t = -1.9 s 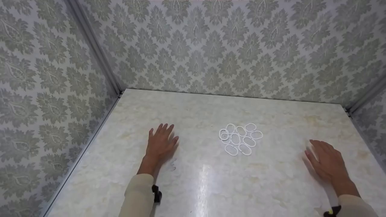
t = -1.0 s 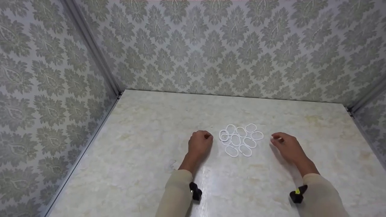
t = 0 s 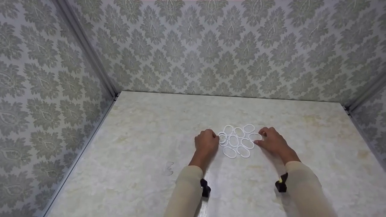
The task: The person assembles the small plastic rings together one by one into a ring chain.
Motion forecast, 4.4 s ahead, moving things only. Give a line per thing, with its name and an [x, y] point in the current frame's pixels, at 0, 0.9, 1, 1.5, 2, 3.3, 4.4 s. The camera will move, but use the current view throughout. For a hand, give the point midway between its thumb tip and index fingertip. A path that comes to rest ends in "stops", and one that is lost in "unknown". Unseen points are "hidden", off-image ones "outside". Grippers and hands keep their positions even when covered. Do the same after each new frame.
white plastic ring: [221, 137] [219, 135] [219, 135] [217, 133] [224, 136] [233, 140] [233, 142]
white plastic ring: [256, 137] [255, 137] [255, 137] [260, 140] [258, 144] [244, 145] [241, 142]
left hand: [213, 136] [211, 134] [211, 134] [210, 132] [217, 136] [225, 141] [229, 141]
right hand: [253, 136] [255, 138] [255, 138] [256, 135] [253, 139] [240, 137] [241, 137]

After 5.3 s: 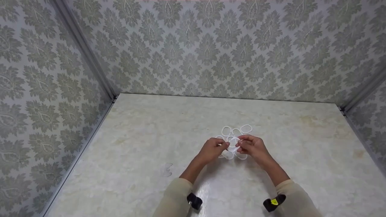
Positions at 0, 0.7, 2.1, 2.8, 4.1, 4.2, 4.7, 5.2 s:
white plastic ring: [226, 146] [222, 162] stops
white plastic ring: [234, 143] [228, 166] stops
left hand: [224, 146] [220, 159] [219, 168] [220, 167] [222, 166] stops
right hand: [234, 140] [230, 165] [231, 165] [240, 153] [241, 149] [242, 149] [244, 147] [236, 152]

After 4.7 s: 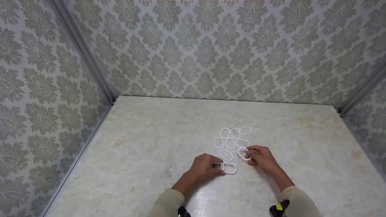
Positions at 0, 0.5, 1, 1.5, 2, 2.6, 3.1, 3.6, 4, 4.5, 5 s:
white plastic ring: [219, 165] [219, 165] [219, 165] [219, 165] [219, 164] [218, 165] [219, 165] [218, 165] [211, 167] [214, 166] hidden
white plastic ring: [244, 154] [236, 157] [237, 158] [235, 160] [235, 161] [234, 161] [233, 164] [235, 163] [234, 168] stops
left hand: [221, 167] [221, 166] [222, 166] [221, 166] [221, 166] [221, 167] [222, 167] [220, 168] [215, 170] [216, 165] [229, 168]
right hand: [243, 149] [235, 154] [234, 154] [234, 155] [232, 155] [233, 156] [232, 158] [232, 156] [231, 161] stops

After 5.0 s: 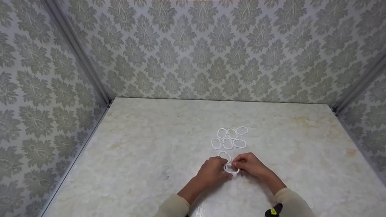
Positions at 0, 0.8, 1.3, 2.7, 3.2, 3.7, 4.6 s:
white plastic ring: [226, 168] [223, 170] [223, 171] [216, 163] [215, 160] stops
white plastic ring: [232, 169] [231, 171] [231, 172] [223, 164] [222, 161] stops
white plastic ring: [225, 157] [225, 157] [225, 157] [228, 154] [234, 156] [232, 165] [229, 165]
left hand: [227, 168] [224, 171] [223, 171] [216, 164] [215, 161] stops
right hand: [229, 163] [228, 166] [229, 161] [228, 157] [230, 152] [228, 157] [226, 157]

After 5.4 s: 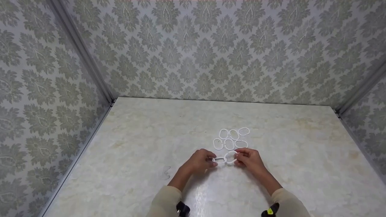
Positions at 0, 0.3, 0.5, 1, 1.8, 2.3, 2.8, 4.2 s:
white plastic ring: hidden hidden hidden [196, 160] [207, 150] stops
left hand: [214, 160] [212, 160] [212, 159] [224, 157] [222, 160] stops
right hand: [231, 152] [230, 154] [230, 154] [231, 155] [231, 155] [237, 150] [242, 144] [241, 145]

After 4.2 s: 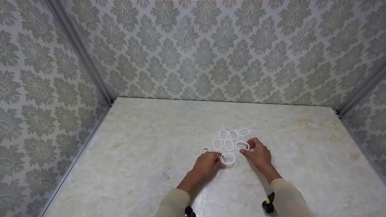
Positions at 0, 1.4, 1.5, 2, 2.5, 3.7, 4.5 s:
white plastic ring: [242, 145] [241, 156] [239, 157] [237, 160] [235, 160] [232, 161] [232, 161]
right hand: [241, 146] [239, 151] [237, 152] [235, 152] [233, 152] [229, 152] [228, 153]

